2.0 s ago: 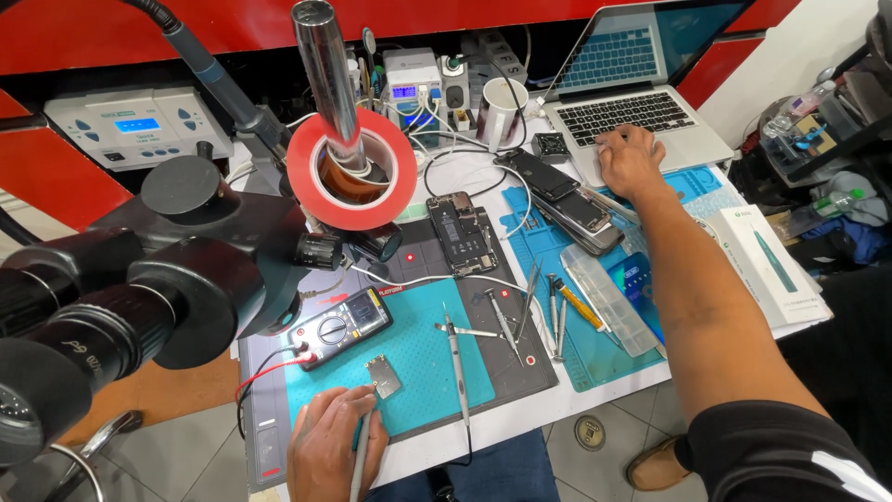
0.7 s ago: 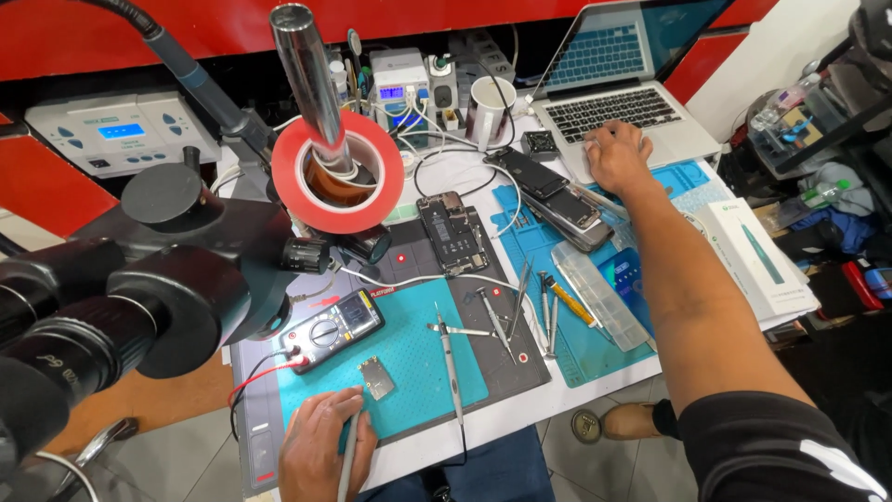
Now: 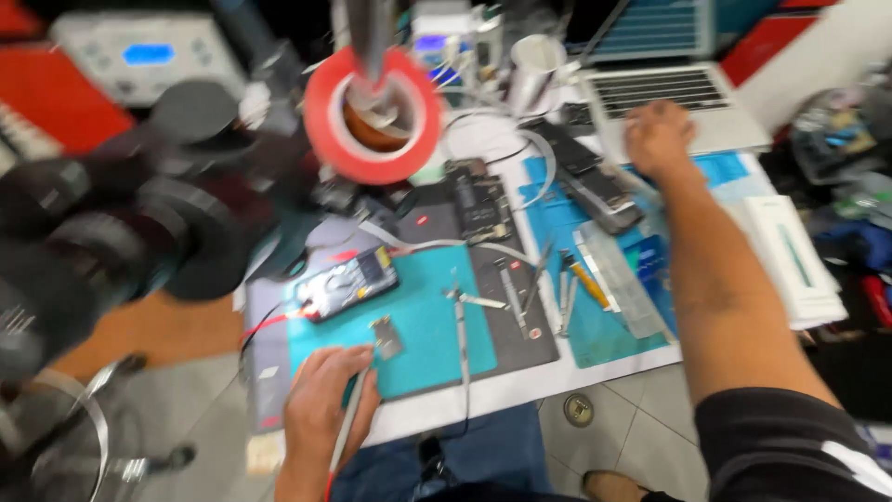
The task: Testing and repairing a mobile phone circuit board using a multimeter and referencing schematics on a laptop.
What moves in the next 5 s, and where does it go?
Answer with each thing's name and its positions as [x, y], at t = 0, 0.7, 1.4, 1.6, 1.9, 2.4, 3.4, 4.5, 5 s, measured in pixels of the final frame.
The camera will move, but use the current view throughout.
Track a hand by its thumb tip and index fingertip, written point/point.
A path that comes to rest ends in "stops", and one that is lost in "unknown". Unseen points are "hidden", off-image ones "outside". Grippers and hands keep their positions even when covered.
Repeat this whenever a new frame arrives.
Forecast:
grey multimeter probe with red lead: [347, 418] [352, 406] [354, 404] [354, 404] [349, 402] stops

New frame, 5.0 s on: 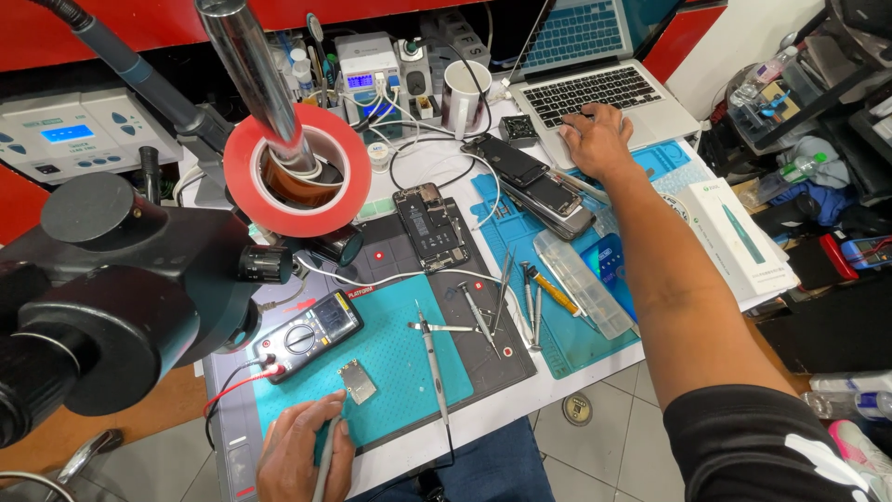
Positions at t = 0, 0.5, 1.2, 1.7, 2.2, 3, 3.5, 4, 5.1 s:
left hand: [340, 422]/[339, 406] [341, 421]/[338, 407] [342, 422]/[339, 406] [343, 421]/[339, 406] [343, 420]/[339, 407] [341, 423]/[340, 415] [345, 421]/[342, 414] [347, 428]/[345, 423] [347, 418]/[345, 411]

